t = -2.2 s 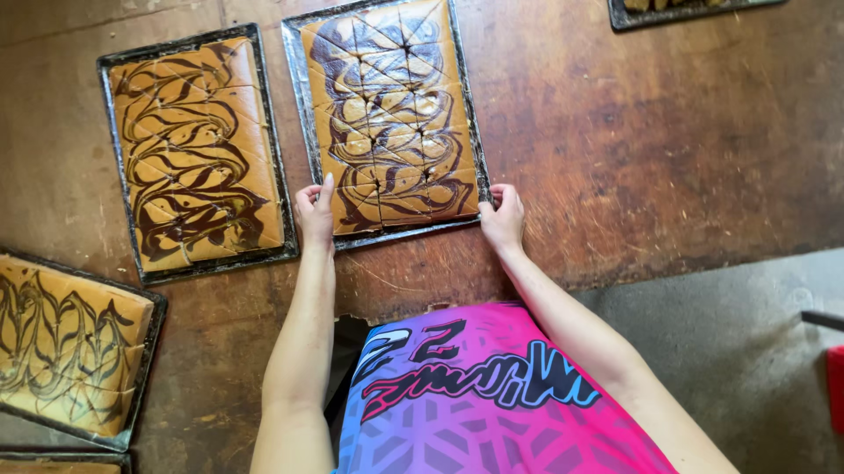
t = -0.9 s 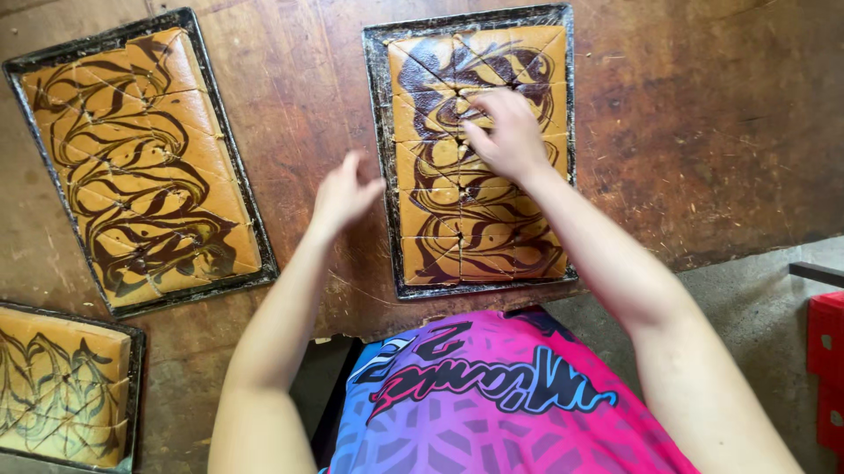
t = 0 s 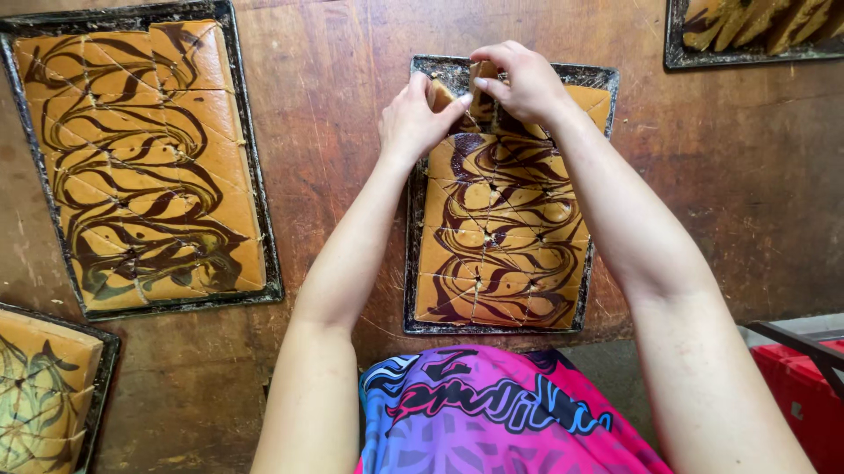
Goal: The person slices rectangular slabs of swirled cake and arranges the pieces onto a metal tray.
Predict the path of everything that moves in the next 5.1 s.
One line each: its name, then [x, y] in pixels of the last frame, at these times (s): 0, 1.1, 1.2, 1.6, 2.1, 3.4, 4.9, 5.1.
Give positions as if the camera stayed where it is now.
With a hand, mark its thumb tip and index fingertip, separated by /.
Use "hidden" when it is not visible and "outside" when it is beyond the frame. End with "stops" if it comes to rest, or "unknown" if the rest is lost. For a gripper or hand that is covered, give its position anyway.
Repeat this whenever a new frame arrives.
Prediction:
marble cake wedge: [439, 96] [430, 66] [442, 74] [447, 78] [447, 78] [447, 78] hidden hidden
marble cake wedge: hidden hidden hidden [446, 156] [446, 136] [433, 118] [447, 79] [447, 79]
marble cake wedge: hidden hidden hidden hidden [463, 121] [474, 82] stops
marble cake wedge: hidden hidden hidden hidden hidden [444, 201] [435, 204] [425, 203]
marble cake wedge: hidden hidden hidden hidden hidden [469, 186] [478, 169] [472, 180]
left hand: [464, 104]/[426, 100] [448, 91]/[426, 53] [447, 92]/[433, 52] [419, 124]/[419, 101] [459, 147]/[429, 117] [444, 142]/[426, 105] [423, 211]/[412, 195] [409, 216]/[405, 204]
right hand: [479, 81]/[474, 56] [504, 130]/[508, 114] [498, 139]/[501, 124] [446, 132]/[451, 115] [452, 147]/[452, 117] [490, 112]/[495, 89] [492, 177]/[493, 157] [484, 178]/[488, 160]

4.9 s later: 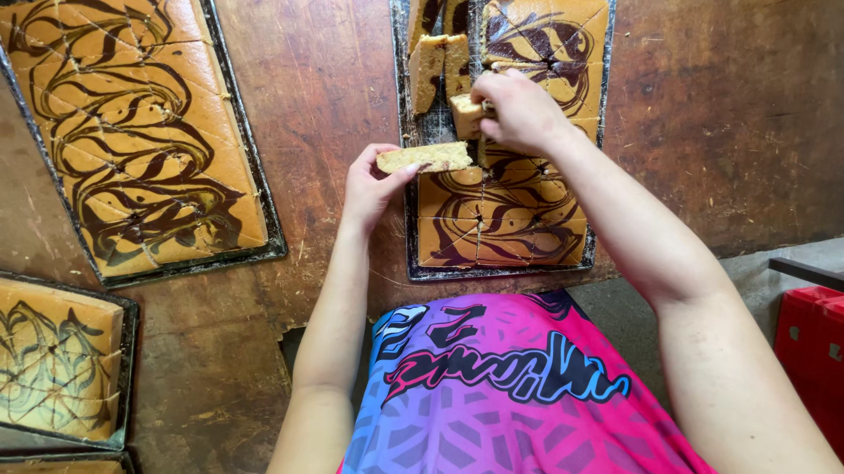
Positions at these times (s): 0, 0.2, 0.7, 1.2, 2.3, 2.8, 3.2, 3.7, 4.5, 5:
marble cake wedge: [423, 158] [412, 158] [400, 123] [436, 115] [426, 62] stops
marble cake wedge: [467, 116] [462, 128] [455, 64] stops
marble cake wedge: hidden hidden hidden [449, 192] [430, 176] [428, 200] [424, 161] [437, 159] [429, 138] [429, 138]
marble cake wedge: hidden hidden hidden [477, 175] [448, 172] [462, 159] [457, 170] [451, 138] stops
marble cake wedge: hidden hidden hidden hidden hidden hidden hidden [449, 212] [449, 212] [430, 217]
marble cake wedge: hidden hidden hidden hidden hidden hidden hidden [470, 192] [470, 192] [428, 187]
left hand: [413, 167]/[400, 151] [398, 173]/[393, 162] [417, 147]/[399, 116] [440, 134]/[428, 95] [446, 195]/[424, 156] [417, 200]/[410, 188] [428, 189]/[419, 169] [438, 172]/[423, 140] [425, 235]/[418, 210] [451, 234]/[441, 229]
right hand: [483, 123]/[482, 101] [475, 126]/[478, 105] [513, 146]/[515, 132] [505, 201]/[504, 191] [448, 182]/[442, 166] [474, 163]/[466, 137] [467, 169]/[460, 133] [535, 197]/[537, 185] [436, 182]/[443, 171] [446, 204]/[448, 168]

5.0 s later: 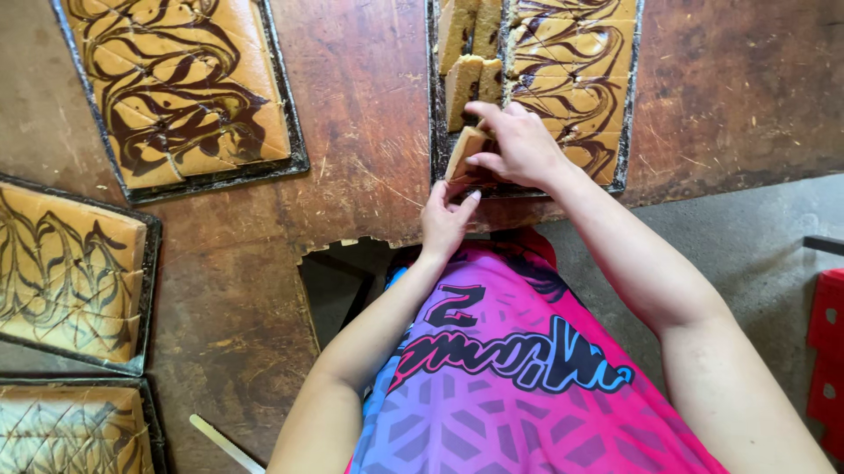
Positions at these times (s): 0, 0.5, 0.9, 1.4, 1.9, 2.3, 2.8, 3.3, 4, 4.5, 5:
marble cake wedge: [462, 182] [486, 142] [461, 150] [455, 143] [572, 73] stops
marble cake wedge: [466, 150] [546, 91] [490, 139] [476, 131] [618, 52] stops
left hand: [475, 194]/[464, 188] [475, 146]/[462, 124] [458, 158]/[469, 119] [451, 142]/[466, 94] [432, 145]/[427, 100] [563, 176]/[568, 148] [611, 236]/[611, 207] [615, 214]/[598, 208] [642, 109]/[636, 84] outside outside
right hand: [473, 162]/[479, 121] [542, 103]/[556, 84] [491, 138]/[501, 111] [475, 143]/[479, 105] [599, 198]/[612, 178] [626, 237]/[645, 217] [669, 236]/[679, 217] [641, 218]/[646, 198] [644, 137]/[645, 118] outside outside

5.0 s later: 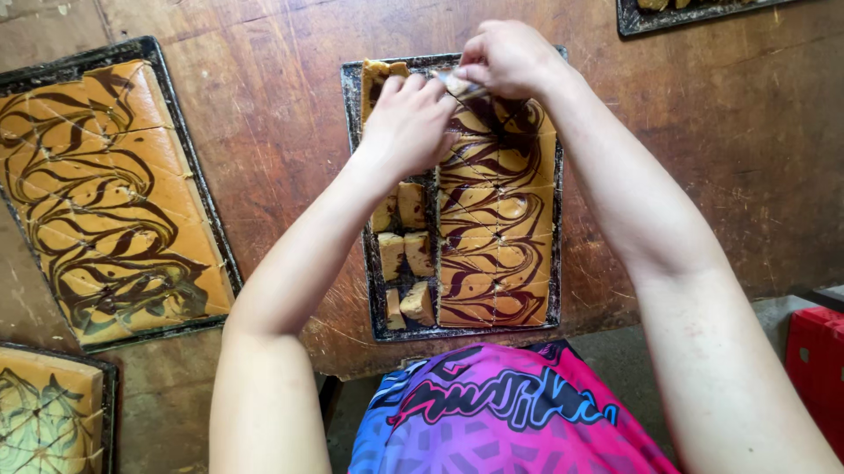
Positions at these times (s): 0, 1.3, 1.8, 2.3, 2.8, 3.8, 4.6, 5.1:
marble cake wedge: hidden [463, 75] [429, 72] stops
marble cake wedge: [460, 86] [481, 70] [466, 74] stops
marble cake wedge: hidden hidden [449, 150] [449, 150] [449, 150] [454, 109] [435, 120] [435, 120]
marble cake wedge: hidden hidden [471, 134] [443, 134] [474, 124] stops
marble cake wedge: hidden hidden hidden hidden hidden [481, 174] [449, 172] [473, 159]
left hand: [458, 132]/[448, 97] [464, 97]/[480, 35] [430, 71]/[421, 52] [414, 71]/[419, 49] [445, 63]/[440, 34] [450, 128]/[446, 95] [419, 138]/[405, 87] [467, 218]/[448, 177]
right hand: [461, 77]/[471, 67] [479, 76]/[475, 42] [469, 85]/[461, 71] [433, 159]/[451, 125] [484, 118]/[468, 109] [512, 106]/[509, 76] [443, 198]/[453, 163] [482, 168]/[478, 145]

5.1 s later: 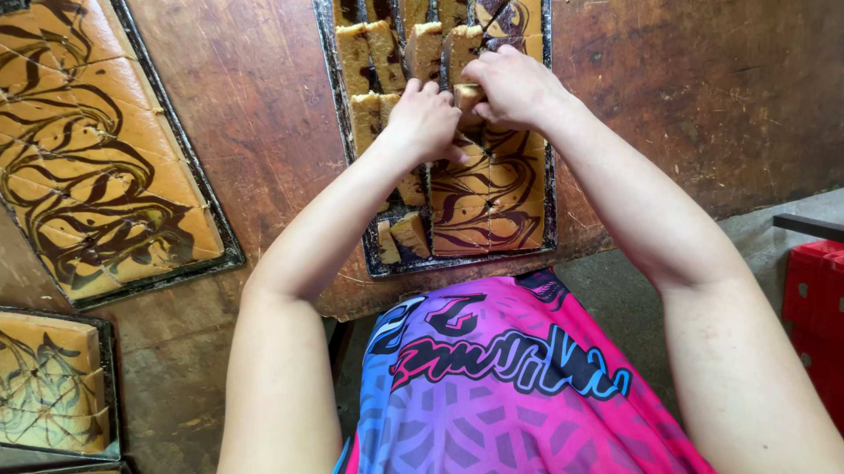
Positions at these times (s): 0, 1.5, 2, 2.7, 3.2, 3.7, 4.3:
marble cake wedge: [455, 137] [427, 112] stops
marble cake wedge: hidden [445, 199] [445, 199] [464, 170] [440, 151] [443, 146] [437, 144]
marble cake wedge: hidden hidden [437, 162] [474, 141] [463, 148] stops
left hand: [465, 166]/[442, 123] [387, 138]/[360, 86] [397, 162]/[369, 104] [444, 199]/[454, 155] [457, 158]/[433, 128] [421, 143]/[433, 121] [424, 160]/[433, 113]
right hand: [479, 110]/[472, 84] [423, 150]/[437, 141] [438, 183]/[438, 152] [481, 148]/[474, 125] [493, 142]/[488, 108] [544, 210]/[543, 193] [537, 217]/[537, 198]

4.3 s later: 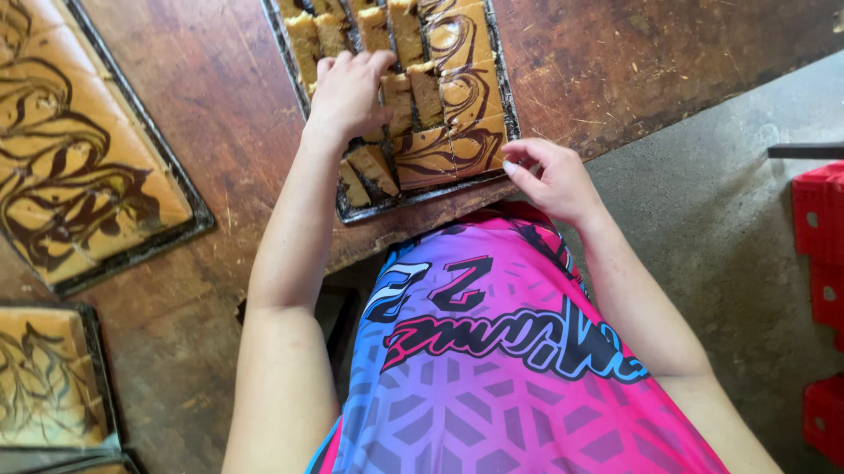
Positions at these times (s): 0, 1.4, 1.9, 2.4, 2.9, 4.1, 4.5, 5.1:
marble cake wedge: [417, 171] [423, 155] [392, 160] [395, 158] [408, 166] stops
marble cake wedge: [435, 145] [441, 146] [415, 140] [417, 141] [437, 156] stops
left hand: [387, 122]/[389, 69] [442, 183]/[420, 179] [389, 176]/[373, 182] [396, 149]/[392, 143] [400, 160]/[406, 146] outside outside outside
right hand: [509, 166]/[508, 146] [451, 91]/[455, 88] [441, 136]/[444, 111] [424, 141]/[419, 118] [455, 144]/[442, 110] outside outside outside

